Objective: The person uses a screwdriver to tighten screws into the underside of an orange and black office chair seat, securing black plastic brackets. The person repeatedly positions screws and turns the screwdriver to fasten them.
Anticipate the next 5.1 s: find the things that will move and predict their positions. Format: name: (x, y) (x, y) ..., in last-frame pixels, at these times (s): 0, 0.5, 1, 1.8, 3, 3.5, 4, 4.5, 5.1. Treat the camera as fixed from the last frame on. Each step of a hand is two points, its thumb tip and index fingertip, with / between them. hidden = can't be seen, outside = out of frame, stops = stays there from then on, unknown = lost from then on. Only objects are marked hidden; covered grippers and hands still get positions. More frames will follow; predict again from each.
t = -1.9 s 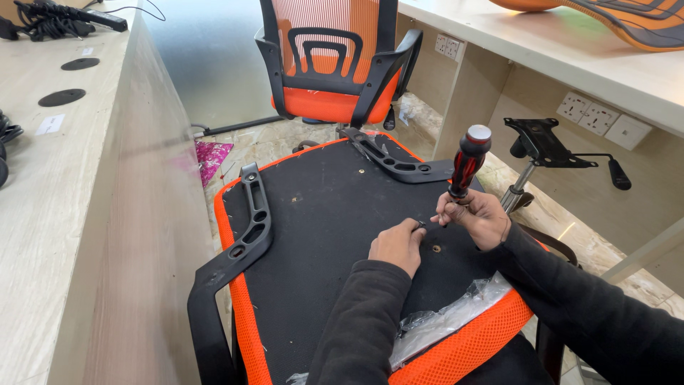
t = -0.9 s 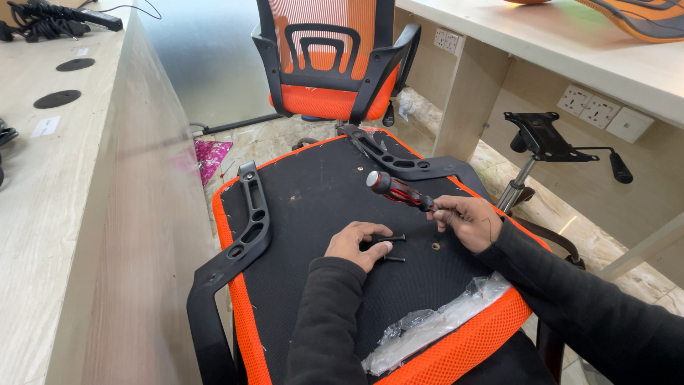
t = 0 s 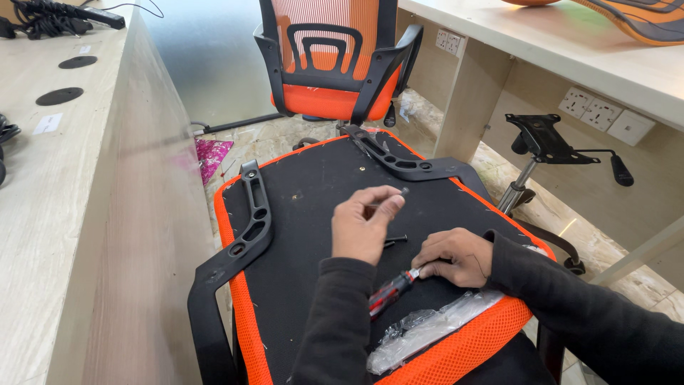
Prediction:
red and black screwdriver: (398, 287) (415, 281) stops
short black screw: (397, 196) (410, 224) (435, 219) (437, 236) stops
left hand: (400, 199)/(397, 193) (414, 232)/(415, 211) (413, 241)/(412, 221) (427, 247)/(428, 239) (425, 244)/(421, 238) stops
right hand: (426, 275)/(415, 268) (424, 242)/(415, 226) (443, 222)/(430, 199) (439, 244)/(433, 233) (438, 250)/(438, 244) stops

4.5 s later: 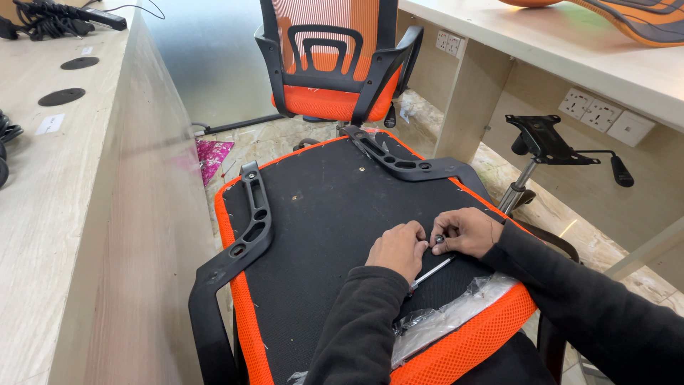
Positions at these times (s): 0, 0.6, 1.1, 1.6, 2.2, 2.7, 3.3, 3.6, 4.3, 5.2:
red and black screwdriver: (417, 281) (417, 281) (417, 281) (417, 281) (417, 281) (417, 281) (417, 281) (417, 281) (417, 281) (430, 173)
left hand: (425, 244)/(420, 238) (426, 244)/(421, 238) (425, 244)/(420, 240) (425, 244)/(420, 238) (425, 244)/(420, 237) (426, 243)/(419, 237) (424, 244)/(418, 230) (423, 243)/(414, 222) (425, 241)/(416, 217) (411, 199)/(405, 202)
right hand: (434, 252)/(437, 245) (436, 254)/(434, 243) (434, 255)/(441, 246) (437, 252)/(432, 240) (442, 248)/(433, 240) (440, 250)/(435, 235) (444, 249)/(430, 232) (444, 248)/(428, 224) (435, 245)/(436, 239) (453, 207)/(445, 207)

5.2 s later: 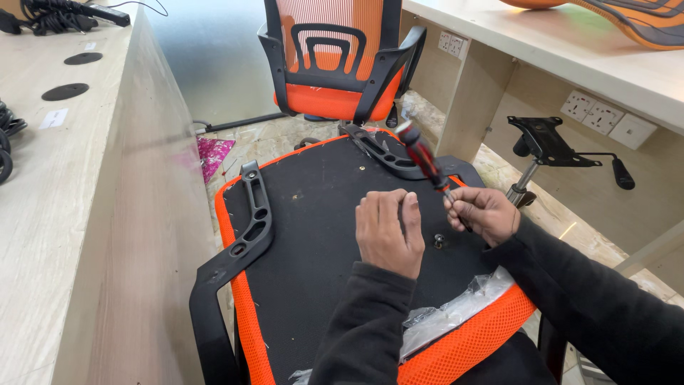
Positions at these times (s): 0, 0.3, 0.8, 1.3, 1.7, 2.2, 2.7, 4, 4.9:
red and black screwdriver: (432, 171) (467, 157) (455, 168) (446, 169) (438, 176) (448, 177) (449, 177) (454, 174) (455, 176)
left hand: (413, 196)/(407, 200) (437, 229)/(432, 224) (424, 229)/(426, 221) (426, 232)/(427, 225) (442, 237)/(438, 227) (442, 232)/(444, 224) (444, 232)/(447, 225) stops
right hand: (455, 205)/(447, 205) (452, 202)/(450, 197) (445, 211)/(440, 204) (443, 214)/(438, 207) (440, 218)/(432, 214) (445, 217)/(440, 208) stops

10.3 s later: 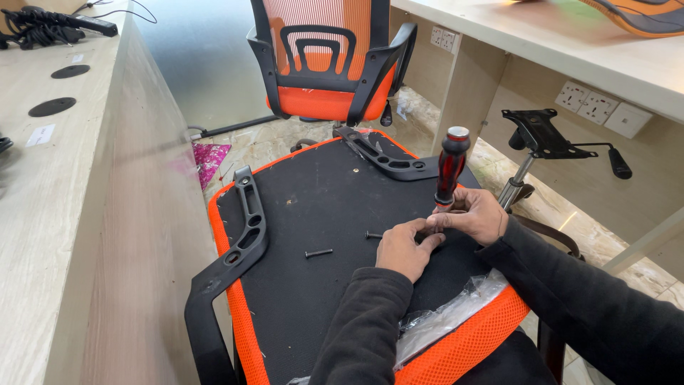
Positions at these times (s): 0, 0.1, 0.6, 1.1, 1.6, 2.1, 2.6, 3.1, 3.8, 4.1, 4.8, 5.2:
red and black screwdriver: (449, 179) (450, 177) (445, 174) (446, 178) (444, 174) (444, 179) (438, 180) (437, 181) (437, 174) (374, 201) (348, 227) (346, 255)
left hand: (443, 237)/(437, 230) (441, 238)/(434, 230) (440, 236)/(434, 231) (442, 236)/(435, 226) (441, 234)/(434, 231) (441, 237)/(434, 231) (437, 237)/(438, 232) (439, 238)/(439, 235) (359, 238)/(345, 220) (339, 258)/(340, 245) (307, 218)/(313, 215) (310, 215)/(314, 209)
right hand: (437, 218)/(437, 209) (437, 217)/(430, 216) (440, 215)/(427, 213) (437, 221)/(434, 214) (440, 215)/(429, 212) (437, 217)/(432, 214) (446, 202)/(431, 191) (443, 204)/(426, 197) (446, 193)/(433, 190) (391, 211)/(386, 196) (364, 230)/(355, 214) (365, 262)/(352, 247)

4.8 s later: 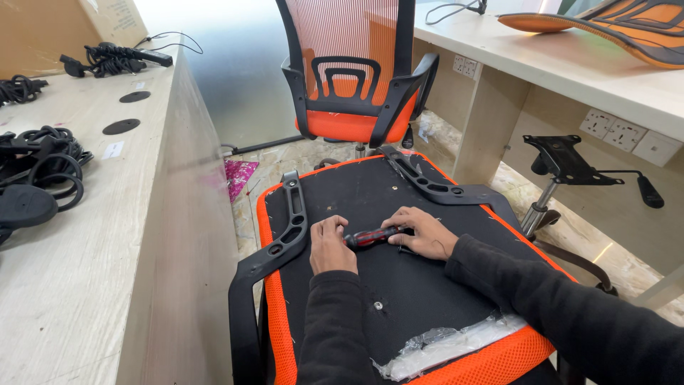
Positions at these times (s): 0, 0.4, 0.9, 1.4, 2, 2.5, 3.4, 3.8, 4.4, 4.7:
red and black screwdriver: (381, 234) (380, 258) (373, 252) stops
long black screw: hidden hidden (341, 224) (335, 212) (335, 206) stops
left hand: (338, 229)/(344, 226) (341, 225)/(344, 220) (332, 222)/(331, 216) (329, 218)/(329, 213) (321, 231)/(305, 207) (326, 237)/(313, 210) stops
right hand: (390, 242)/(382, 227) (392, 271)/(379, 256) (351, 233)/(343, 224) (345, 207)/(342, 210) (337, 200)/(337, 198) (332, 206)/(339, 204) (327, 215)/(335, 203) (329, 214)/(332, 210) (329, 213)/(338, 209) (327, 210)/(329, 207)

